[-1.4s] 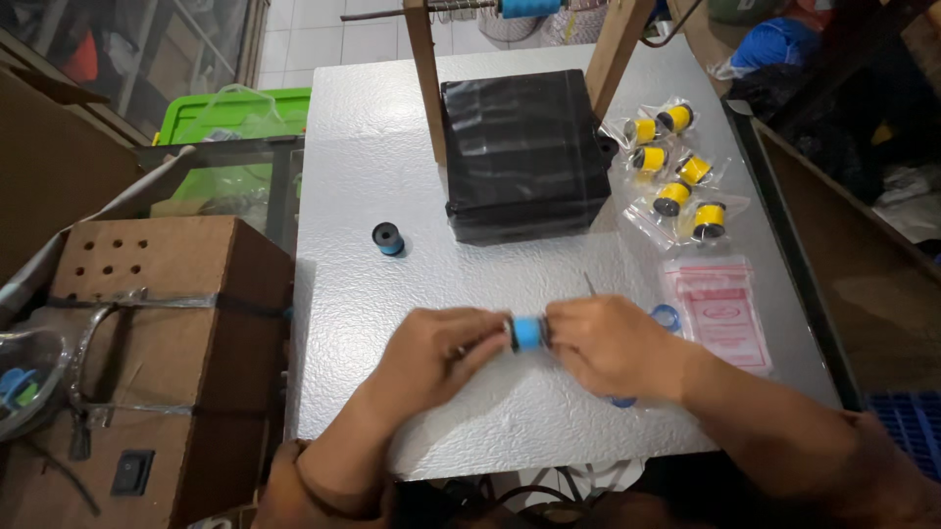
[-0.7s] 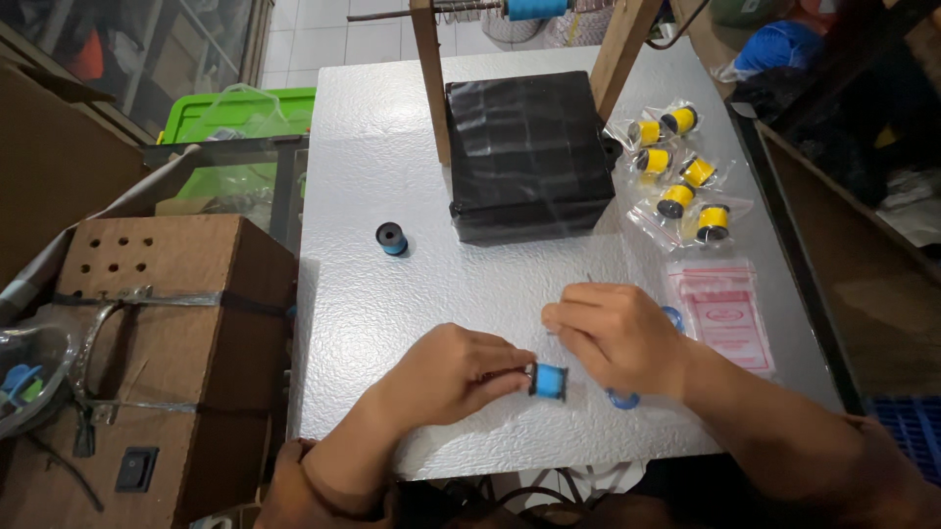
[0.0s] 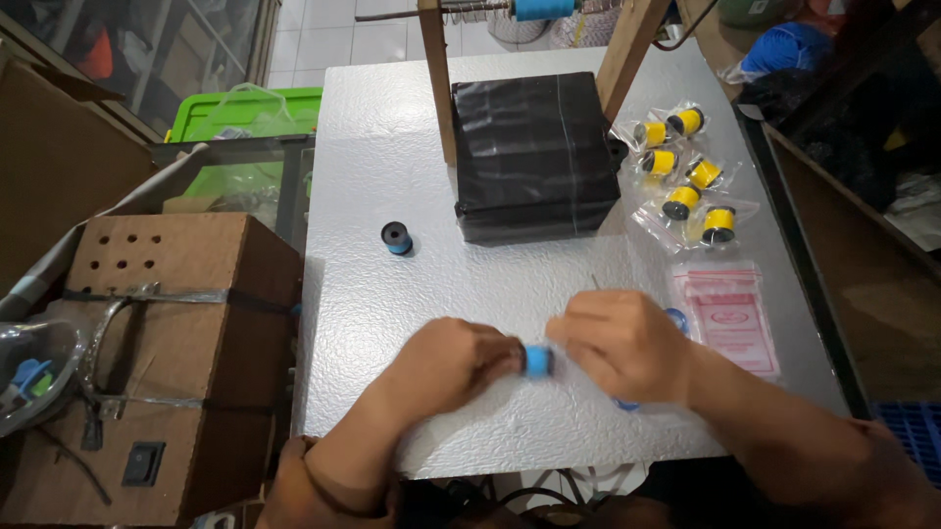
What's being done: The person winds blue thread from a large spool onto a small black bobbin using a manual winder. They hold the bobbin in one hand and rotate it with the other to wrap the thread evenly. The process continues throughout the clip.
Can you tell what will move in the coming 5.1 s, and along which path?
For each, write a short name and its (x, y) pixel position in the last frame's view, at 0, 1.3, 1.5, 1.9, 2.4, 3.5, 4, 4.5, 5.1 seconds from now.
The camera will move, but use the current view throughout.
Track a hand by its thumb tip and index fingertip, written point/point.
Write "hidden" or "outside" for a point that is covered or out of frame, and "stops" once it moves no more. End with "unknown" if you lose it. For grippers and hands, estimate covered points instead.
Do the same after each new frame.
small black bobbin with blue thread: (537, 360) (550, 367) (522, 338) (524, 330) (554, 385) (532, 347) (556, 387) (522, 315) (553, 398)
left hand: (517, 366)/(528, 352) (530, 372)/(541, 355) (493, 344)/(499, 344) (498, 342)/(510, 327) (537, 381)/(550, 367) (506, 354)/(521, 343) (534, 384)/(547, 369) (503, 327)/(507, 307) (536, 394)/(550, 376)
right hand: (560, 332)/(563, 353) (555, 331)/(549, 346) (552, 353)/(552, 371) (557, 352)/(545, 366) (562, 317)/(557, 334) (560, 345)/(565, 366) (556, 322)/(554, 338) (545, 351)/(552, 368) (559, 321)/(560, 342)

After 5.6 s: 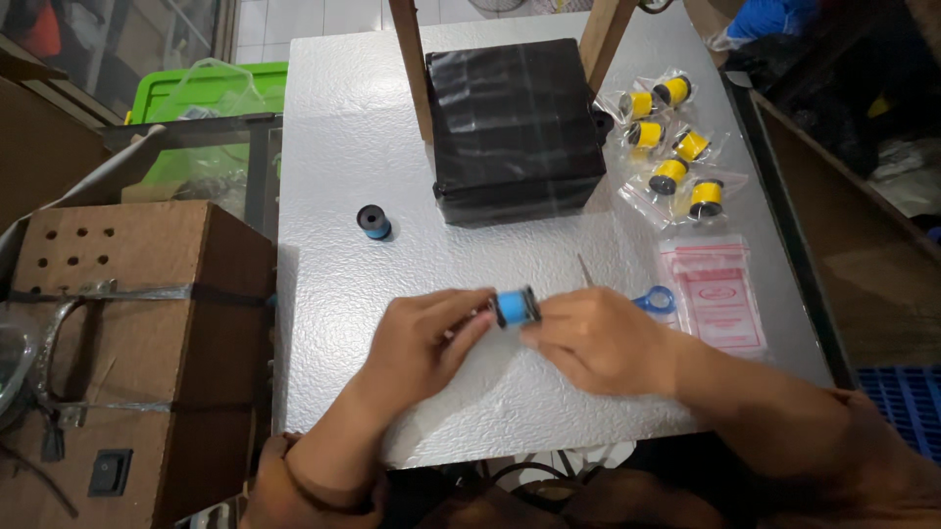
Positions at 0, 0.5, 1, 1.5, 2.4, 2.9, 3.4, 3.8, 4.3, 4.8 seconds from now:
small black bobbin with blue thread: (515, 307) (510, 319) (537, 365) (512, 308) (507, 297) (510, 330) (545, 370) (538, 366) (510, 298) (518, 359)
left hand: (489, 320)/(500, 297) (487, 331)/(493, 320) (518, 363)/(529, 353) (489, 320)/(498, 296) (489, 313)/(496, 287) (478, 340)/(493, 338) (524, 370)/(541, 351) (522, 373)/(530, 359) (487, 309)/(495, 289) (500, 363)/(510, 361)
right hand: (529, 333)/(545, 354) (535, 334)/(533, 352) (544, 307)/(540, 321) (528, 333)/(541, 352) (533, 351)/(538, 366) (541, 326)/(540, 344) (552, 306)/(554, 322) (544, 307)/(538, 318) (532, 348)/(545, 362) (538, 330)/(550, 350)

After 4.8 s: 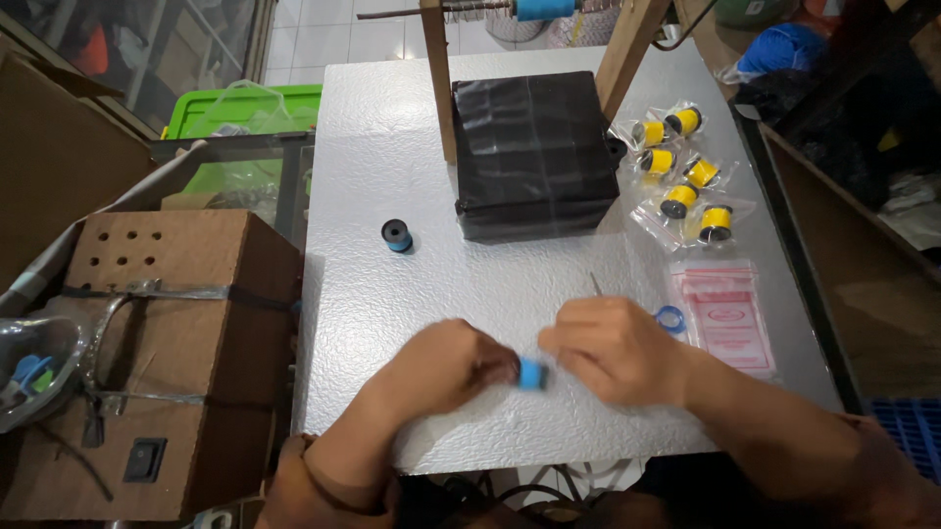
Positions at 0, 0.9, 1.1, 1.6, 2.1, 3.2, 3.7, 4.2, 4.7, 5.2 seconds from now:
small black bobbin with blue thread: (529, 373) (531, 336) (538, 371) (545, 378) (534, 349) (551, 380) (518, 318) (535, 369) (547, 388) (523, 316)
left hand: (511, 376)/(521, 374) (504, 344)/(518, 325) (521, 375)/(529, 366) (527, 383)/(541, 362) (512, 354)/(523, 337) (535, 385)/(547, 367) (502, 325)/(508, 310) (518, 375)/(525, 365) (528, 387)/(543, 369) (500, 330)/(511, 312)
right hand: (549, 345)/(561, 365) (544, 359)/(563, 370) (553, 331)/(564, 354) (547, 344)/(553, 354) (556, 344)/(567, 365) (558, 323)/(567, 344) (548, 354)/(563, 379) (556, 330)/(573, 356) (552, 326)/(552, 344) (544, 350)/(553, 367)

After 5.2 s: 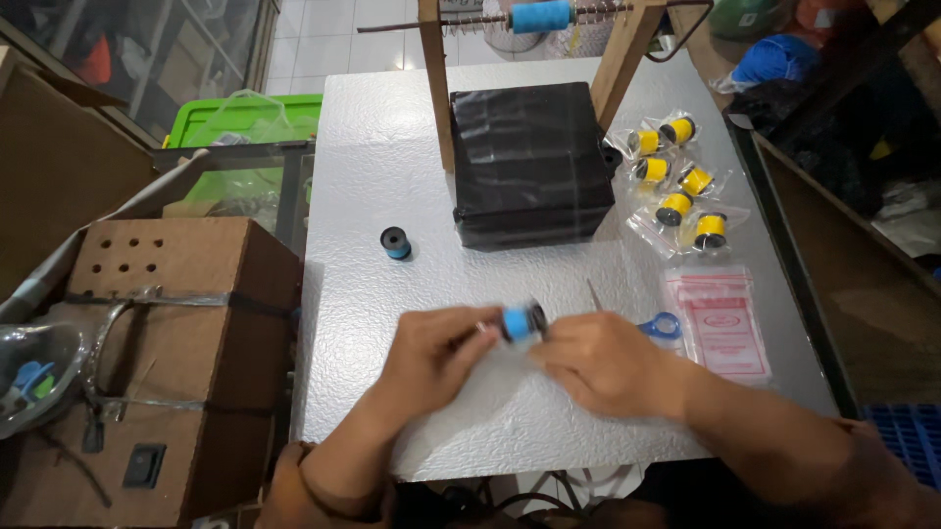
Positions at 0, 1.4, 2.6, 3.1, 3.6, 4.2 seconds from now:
small black bobbin with blue thread: (520, 322) (519, 346) (536, 376) (520, 335) (506, 307) (529, 347)
left hand: (498, 335)/(509, 318) (495, 351)/(499, 347) (517, 381)/(517, 375) (495, 343)/(501, 331) (490, 319)/(493, 301) (505, 353)/(512, 342)
right hand: (541, 355)/(550, 372) (552, 362)/(559, 380) (564, 337)/(558, 347) (552, 359)/(549, 367) (544, 361)/(542, 371) (563, 345)/(557, 357)

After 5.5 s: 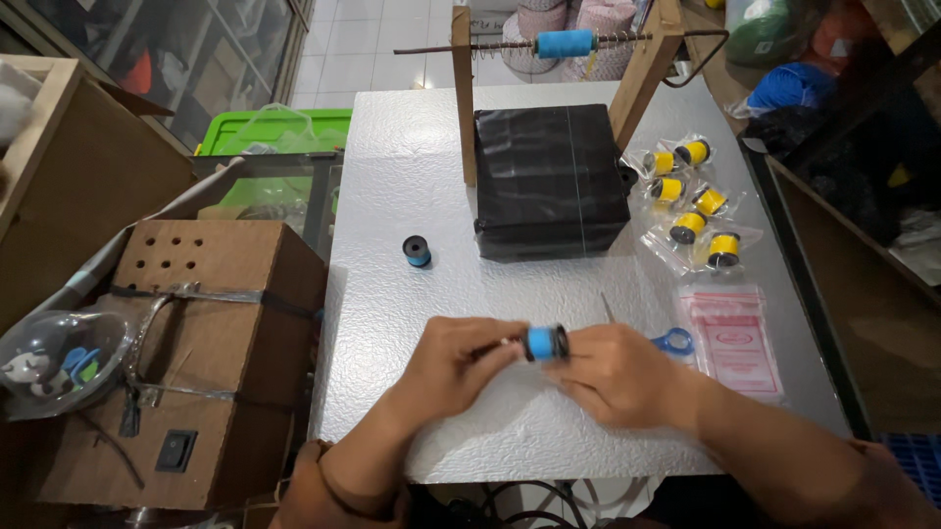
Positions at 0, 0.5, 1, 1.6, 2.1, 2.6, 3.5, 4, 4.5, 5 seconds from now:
small black bobbin with blue thread: (544, 344) (547, 353) (548, 358) (544, 350) (545, 355) (538, 334) (535, 335) (532, 339) (544, 364) (548, 383)
left hand: (520, 350)/(532, 330) (524, 358)/(535, 340) (526, 361)/(539, 343) (522, 357)/(531, 334) (524, 358)/(533, 335) (518, 341)/(527, 324) (516, 341)/(527, 322) (512, 344)/(524, 332) (525, 368)/(537, 355) (531, 386)/(543, 374)
right hand: (551, 369)/(549, 382) (566, 366)/(572, 375) (564, 364)/(573, 380) (564, 361)/(562, 375) (569, 362)/(571, 376) (558, 368)/(549, 378) (556, 371)/(552, 381) (563, 368)/(560, 379) (574, 359)/(563, 365) (578, 342)/(568, 353)

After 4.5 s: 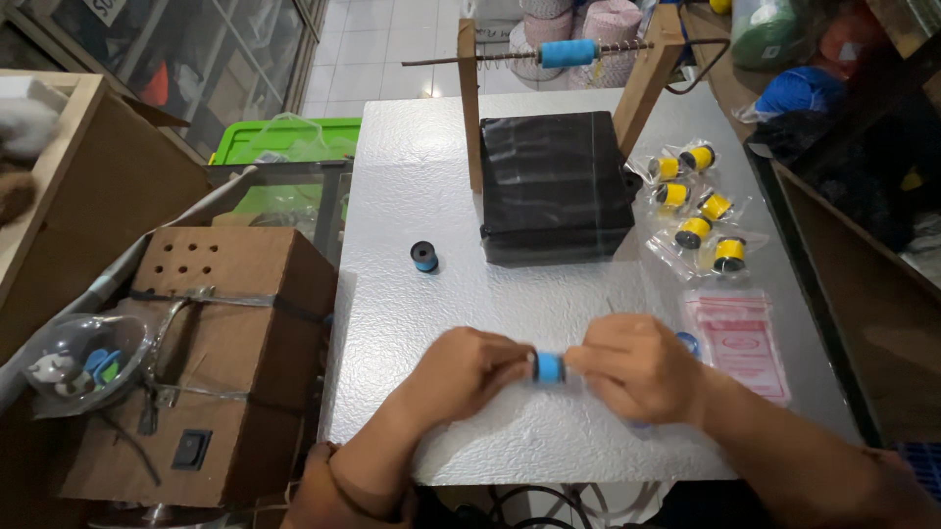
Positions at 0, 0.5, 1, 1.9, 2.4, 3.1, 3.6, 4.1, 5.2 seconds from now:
small black bobbin with blue thread: (548, 367) (552, 385) (563, 404) (565, 416) (565, 407) (537, 344) (543, 359) (551, 383) (563, 402)
left hand: (530, 371)/(542, 358) (536, 389)/(547, 377) (546, 402)/(560, 389) (544, 413)/(561, 397) (543, 404)/(558, 388) (523, 352)/(524, 336) (520, 366)/(528, 355) (536, 386)/(540, 380) (543, 399)/(557, 384)
right hand: (579, 362)/(568, 368) (582, 345)/(573, 357) (578, 342)/(565, 347) (581, 340)/(571, 350) (579, 353)/(577, 365) (570, 379)/(556, 377) (577, 358)/(567, 371) (582, 358)/(576, 369) (584, 355)/(575, 365)

